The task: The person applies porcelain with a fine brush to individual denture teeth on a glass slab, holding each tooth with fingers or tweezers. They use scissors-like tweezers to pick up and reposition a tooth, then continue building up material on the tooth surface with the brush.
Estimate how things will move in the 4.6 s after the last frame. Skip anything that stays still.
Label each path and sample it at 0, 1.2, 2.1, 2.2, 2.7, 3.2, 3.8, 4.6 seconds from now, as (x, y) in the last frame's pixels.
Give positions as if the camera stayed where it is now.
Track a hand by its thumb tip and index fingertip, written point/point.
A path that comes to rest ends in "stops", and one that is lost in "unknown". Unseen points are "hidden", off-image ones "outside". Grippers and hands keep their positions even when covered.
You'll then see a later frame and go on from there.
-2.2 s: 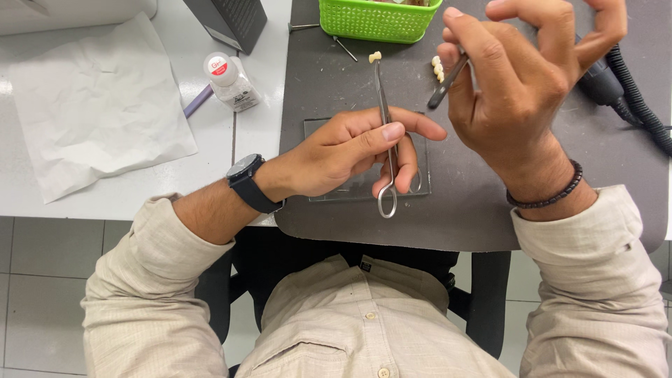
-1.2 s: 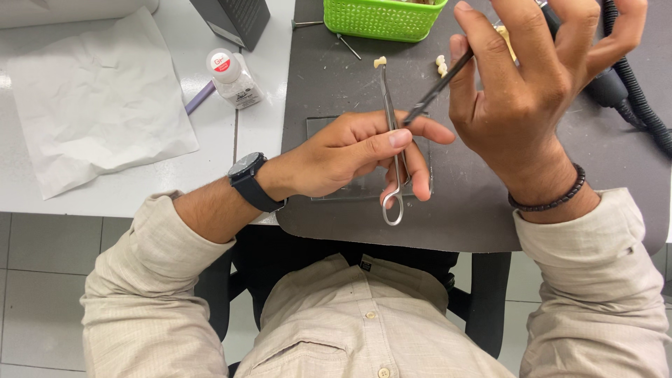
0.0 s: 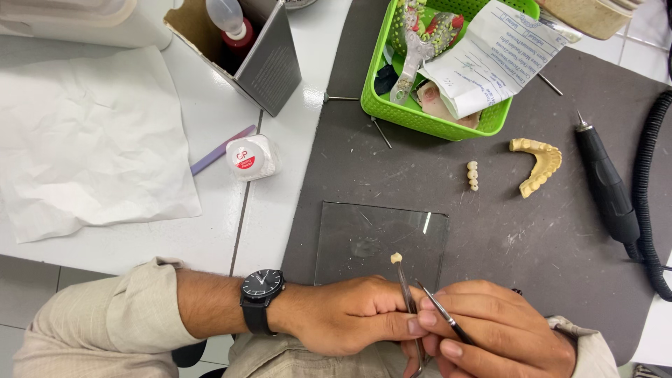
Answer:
steel ring-handled forceps: (411, 310) (419, 288) (422, 293) stops
fine black-handled brush: (470, 342) (485, 316) (482, 321) stops
single ivory denture tooth: (396, 257) (395, 240) (398, 247) stops
left hand: (416, 320)/(431, 345) (428, 295)/(434, 321) (432, 299)/(438, 323) stops
right hand: (447, 369)/(449, 341) (458, 308)/(481, 290) (451, 324)/(467, 296) stops

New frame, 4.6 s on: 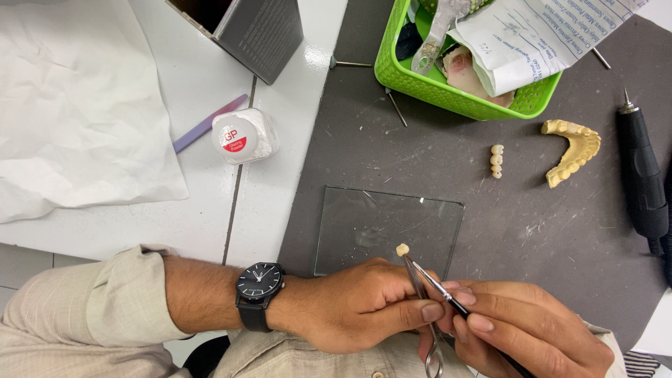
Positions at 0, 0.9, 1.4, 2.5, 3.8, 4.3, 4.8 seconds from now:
steel ring-handled forceps: (424, 299) (422, 294) (420, 292) (424, 295) (415, 250) (414, 251) (423, 234)
fine black-handled brush: (487, 336) (612, 266) (454, 244) (464, 249) (520, 321) (514, 308) (538, 264)
single ivory denture tooth: (402, 250) (399, 235) (397, 231) (401, 232) (391, 194) (394, 193) (382, 164)
left hand: (435, 313)/(436, 332) (430, 303)/(432, 332) (429, 301)/(432, 332) (432, 302)/(434, 329) (424, 259)/(439, 281) (424, 261)/(438, 280) (404, 224)/(439, 237)
right hand: (451, 328)/(477, 308) (576, 258)/(639, 221) (467, 226)/(474, 213) (482, 219)/(485, 204) (442, 304)/(482, 313) (442, 297)/(479, 301) (490, 266)/(522, 266)

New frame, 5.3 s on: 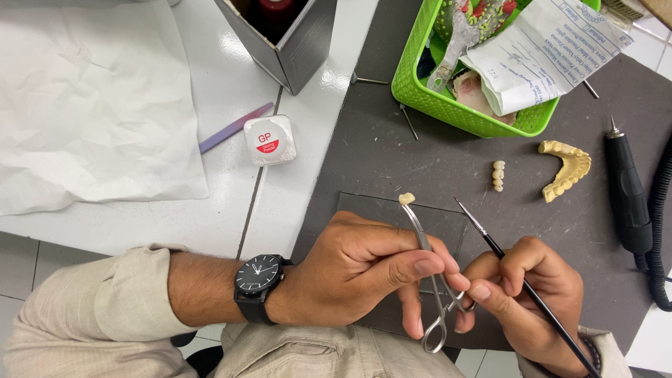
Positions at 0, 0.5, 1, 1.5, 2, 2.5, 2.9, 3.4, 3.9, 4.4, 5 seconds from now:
steel ring-handled forceps: (428, 255) (430, 267) (425, 256) (420, 237) (424, 239) (453, 228) (460, 249) (636, 237) outside outside outside
fine black-handled brush: (524, 283) (499, 283) (526, 312) (493, 283) (468, 276) (495, 277) (511, 296) (633, 296) outside outside outside
single ivory denture tooth: (406, 198) (406, 205) (404, 201) (401, 197) (402, 210) (425, 214) (451, 267) outside outside outside outside
left hand: (430, 262)/(450, 277) (430, 267)/(444, 273) (427, 253)/(437, 259) (420, 236)/(438, 217) (430, 245)/(452, 227) outside (309, 310)/(298, 266) (328, 360)/(332, 319) outside/(376, 377) outside outside
right hand: (482, 283)/(509, 286) (453, 279)/(480, 280) (451, 324)/(507, 319) (431, 260)/(475, 272) (425, 243)/(454, 258) (459, 243)/(483, 265) (473, 264)/(494, 282) (633, 242)/(641, 274) outside outside outside

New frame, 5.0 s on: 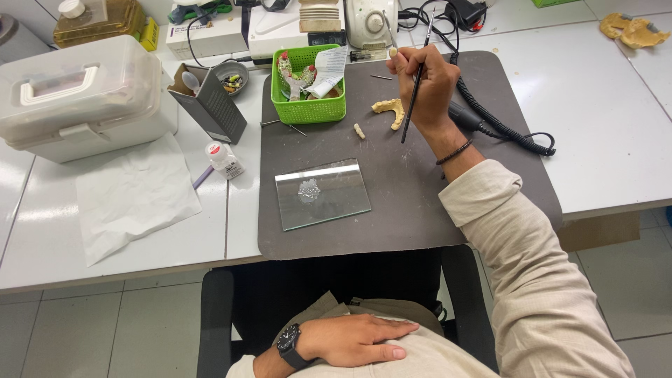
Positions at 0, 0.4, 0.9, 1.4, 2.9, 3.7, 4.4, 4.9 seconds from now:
steel ring-handled forceps: (392, 38) (391, 40) (353, 75) (322, 129) (310, 140) (311, 137) (318, 129) (317, 128)
fine black-handled brush: (418, 79) (418, 79) (388, 104) (363, 150) (364, 163) (364, 163) (364, 128) (365, 130)
single ivory denture tooth: (393, 53) (391, 56) (357, 101) (333, 151) (328, 152) (331, 146) (313, 121) (310, 118)
left hand: (398, 349)/(413, 328) (400, 351)/(417, 325) (346, 122)/(339, 89) (330, 137)/(334, 115) (320, 141)/(318, 114) (322, 140)/(322, 117) (316, 129)/(319, 119) (317, 129)/(319, 116)
right hand: (388, 36)/(403, 55) (388, 36)/(404, 54) (355, 76)/(372, 88) (340, 140)/(351, 143) (334, 168)/(354, 164) (335, 168)/(353, 162) (332, 139)/(351, 122) (334, 138)/(350, 125)

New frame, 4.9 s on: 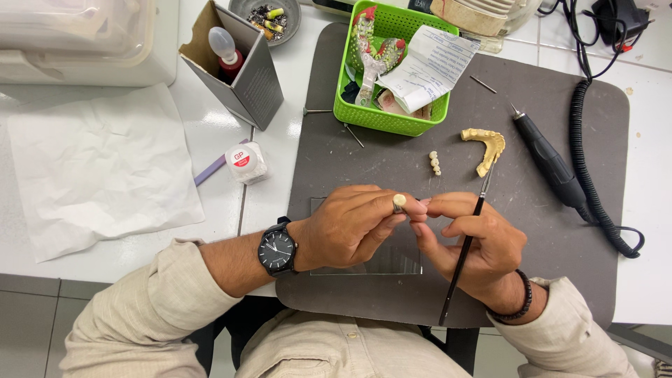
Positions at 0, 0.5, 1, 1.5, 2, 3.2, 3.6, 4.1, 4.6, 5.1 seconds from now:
steel ring-handled forceps: (401, 209) (406, 213) (407, 218) (406, 185) (411, 179) (417, 182) (420, 184) (413, 182) stops
fine black-handled brush: (468, 242) (468, 238) (470, 235) (546, 259) (556, 275) (539, 257) (534, 247) (532, 271) (535, 279) (533, 281)
single ivory denture tooth: (399, 200) (403, 224) (404, 237) (401, 202) (414, 205) (410, 184) (413, 190) (418, 199) (423, 208) (426, 210)
left hand: (404, 221)/(414, 204) (407, 231)/(417, 218) (404, 235)/(422, 219) (397, 207)/(421, 182) (398, 193)/(428, 179) (403, 193)/(427, 176) (400, 196)/(427, 182) (403, 199)/(430, 185) (403, 202)/(434, 190) (405, 203)/(435, 192)
right hand: (414, 220)/(449, 223) (414, 218)/(449, 223) (412, 217)/(450, 220) (581, 274)/(531, 197) (512, 253)/(521, 232) (476, 209)/(498, 207) (481, 214)/(497, 211) (469, 228)/(488, 219) (476, 262)/(498, 240) (464, 253)/(487, 236)

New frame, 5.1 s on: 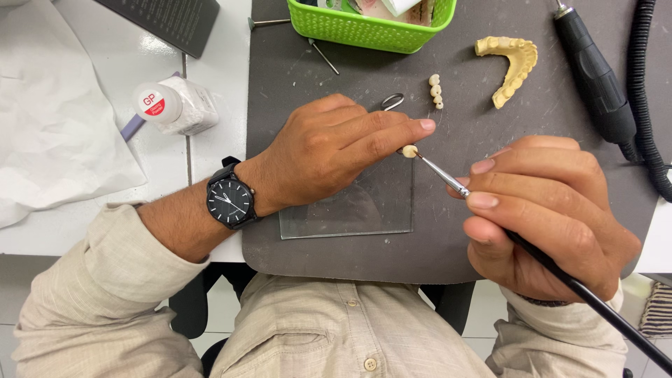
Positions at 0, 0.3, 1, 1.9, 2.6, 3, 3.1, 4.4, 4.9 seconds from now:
steel ring-handled forceps: (394, 113) (394, 114) (394, 114) (369, 84) (381, 112) (383, 118) (381, 124) (400, 194) (399, 200)
fine black-handled brush: (544, 259) (544, 260) (543, 262) (600, 159) (545, 150) (484, 169) (467, 175) (445, 230) (446, 234)
single ivory denture tooth: (410, 151) (409, 151) (409, 151) outside (368, 25) (392, 111) (396, 120) (423, 201) (417, 214)
left hand: (384, 141)/(420, 127) (384, 141)/(420, 127) (386, 142)/(420, 125) (371, 95)/(391, 76) (382, 132)/(402, 106) (375, 125)/(383, 109) (379, 135)/(388, 119) (389, 191)/(396, 181) (393, 195)/(400, 181)
right hand: (450, 216)/(485, 192) (448, 213)/(482, 194) (451, 213)/(483, 193) (515, 90)/(556, 50) (483, 70)/(496, 48) (424, 134)/(450, 100) (399, 153)/(429, 119) (382, 200)/(398, 193) (384, 208)/(397, 203)

